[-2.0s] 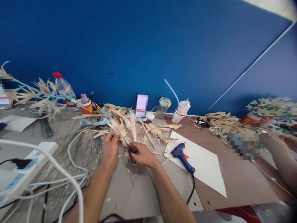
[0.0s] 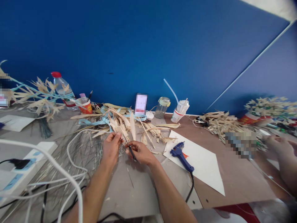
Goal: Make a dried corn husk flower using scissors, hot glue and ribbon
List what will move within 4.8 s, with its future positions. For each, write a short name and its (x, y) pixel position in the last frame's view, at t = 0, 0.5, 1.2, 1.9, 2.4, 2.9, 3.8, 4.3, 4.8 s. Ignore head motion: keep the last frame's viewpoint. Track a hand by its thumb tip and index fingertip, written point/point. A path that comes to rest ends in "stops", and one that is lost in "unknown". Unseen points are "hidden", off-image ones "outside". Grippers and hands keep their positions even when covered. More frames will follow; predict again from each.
black-handled scissors: (129, 148) (129, 147) (131, 146) (145, 134) (149, 132) (148, 132) (144, 134) (135, 144) (135, 146)
small corn husk petal: (122, 137) (124, 138) (124, 138) (135, 142) (136, 140) (134, 138) (131, 138) (123, 137) (122, 137)
left hand: (122, 132)/(119, 136) (125, 132)/(121, 136) (124, 132)/(121, 135) (135, 139)/(132, 145) (136, 140)/(134, 143) (132, 138)/(128, 141) (130, 136)/(126, 140) (122, 132)/(118, 138) (119, 133)/(118, 137)
right hand: (124, 152)/(125, 150) (124, 151)/(125, 148) (126, 148)/(127, 146) (138, 137)/(141, 132) (143, 134)/(147, 130) (140, 136)/(145, 129) (139, 136)/(142, 131) (132, 149)/(132, 145) (134, 153)/(134, 151)

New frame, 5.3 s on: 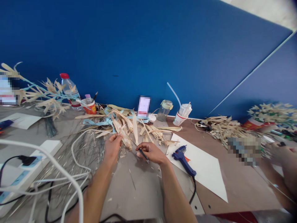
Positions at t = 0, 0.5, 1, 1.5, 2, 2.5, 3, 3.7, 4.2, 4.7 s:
black-handled scissors: (138, 148) (139, 148) (147, 136) (143, 138) (142, 148) (143, 152) (142, 153) (141, 153) (143, 152) (144, 137)
small corn husk petal: (125, 138) (125, 138) (129, 139) (133, 141) (121, 137) (123, 138) (124, 139) (124, 139) (123, 138) (128, 140)
left hand: (123, 135)/(122, 139) (123, 135)/(122, 139) (127, 137)/(125, 140) (132, 139)/(130, 142) (120, 134)/(118, 138) (122, 137)/(120, 141) (123, 138)/(121, 142) (122, 138)/(122, 142) (122, 136)/(120, 140) (129, 135)/(125, 140)
right hand: (136, 155)/(136, 153) (137, 154)/(136, 153) (140, 143)/(141, 137) (135, 146)/(138, 138) (139, 155)/(139, 153) (143, 158)/(143, 159) (142, 160)/(142, 161) (141, 161)/(141, 161) (144, 161)/(143, 160) (144, 144)/(143, 138)

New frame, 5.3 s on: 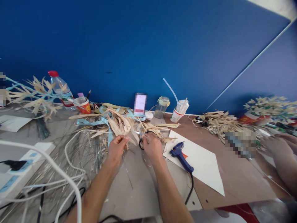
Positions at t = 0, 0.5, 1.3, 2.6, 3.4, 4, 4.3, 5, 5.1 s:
small corn husk petal: (129, 139) (131, 140) (136, 138) (137, 139) (137, 138) (139, 142) (139, 144) stops
left hand: (129, 137)/(127, 141) (130, 137)/(131, 140) (132, 138)/(132, 137) (136, 142)/(136, 142) (135, 139)/(134, 140) (138, 145)/(136, 144) (138, 147)/(135, 148) stops
right hand: (145, 137)/(143, 136) (134, 141)/(131, 140) (139, 138)/(140, 141) (140, 138)/(141, 141) (140, 138)/(141, 141) (139, 143)/(140, 144) (140, 142)/(140, 145) (140, 145)/(141, 147) (140, 143)/(142, 146)

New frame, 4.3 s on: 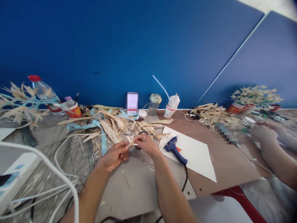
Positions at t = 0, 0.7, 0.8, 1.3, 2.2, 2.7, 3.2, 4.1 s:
small corn husk petal: (132, 144) (132, 145) (132, 145) (131, 141) (128, 137) (126, 136) (119, 135) (121, 134)
left hand: (131, 147)/(128, 148) (131, 147)/(129, 149) (131, 147)/(128, 148) (128, 144)/(125, 145) (127, 140)/(124, 141) (125, 139)/(122, 140) (119, 138)/(115, 139) (122, 139)/(118, 140)
right hand: (133, 142)/(133, 144) (133, 144)/(134, 146) (133, 143)/(135, 146) (138, 133)/(137, 135) (142, 130)/(142, 135) (141, 134)/(138, 133) (150, 131)/(147, 127) (143, 134)/(140, 131)

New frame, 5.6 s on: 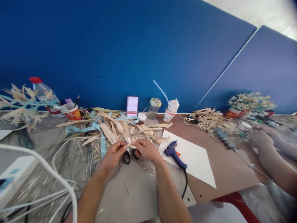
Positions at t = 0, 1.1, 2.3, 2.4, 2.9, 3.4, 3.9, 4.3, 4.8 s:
thin wooden stick: (138, 153) (141, 148) (147, 145) (143, 147) (142, 147) (138, 150) (137, 150) (137, 151) (140, 151)
left hand: (129, 147)/(128, 147) (126, 145)/(124, 144) (123, 144)/(121, 145) (125, 144)/(124, 145) (127, 144)/(126, 141) (129, 145)/(127, 143) (129, 146)/(127, 146) (129, 146)/(127, 148) (128, 145)/(124, 147)
right hand: (133, 142)/(137, 153) (139, 134)/(136, 150) (149, 130)/(142, 137) (140, 136)/(136, 137) (134, 139)/(138, 142) (126, 146)/(131, 148) (126, 147)/(131, 150) (126, 149)/(131, 150) (134, 140)/(139, 143)

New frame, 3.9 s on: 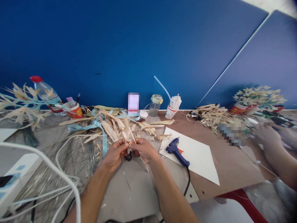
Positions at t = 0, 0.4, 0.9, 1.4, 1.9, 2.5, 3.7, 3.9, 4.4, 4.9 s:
small corn husk petal: (129, 143) (129, 143) (126, 141) (123, 137) (130, 141) (131, 141) (127, 140) (125, 139) (127, 140) (129, 143)
thin wooden stick: (138, 147) (138, 148) (141, 148) (143, 146) (140, 147) (140, 147) (140, 147) (139, 148) (141, 151) (141, 153)
left hand: (130, 143)/(128, 144) (130, 143)/(128, 146) (129, 142)/(125, 144) (125, 139)/(124, 143) (130, 142)/(128, 146) (130, 142)/(125, 147) (128, 141)/(123, 145) (126, 138)/(121, 143) (127, 139)/(124, 144) (128, 142)/(126, 145)
right hand: (127, 145)/(132, 147) (127, 146)/(132, 147) (135, 138)/(140, 141) (138, 136)/(142, 137) (134, 138)/(138, 138) (133, 138)/(136, 139) (142, 128)/(135, 134) (136, 131)/(133, 142) (133, 135)/(132, 152) (131, 139)/(133, 159)

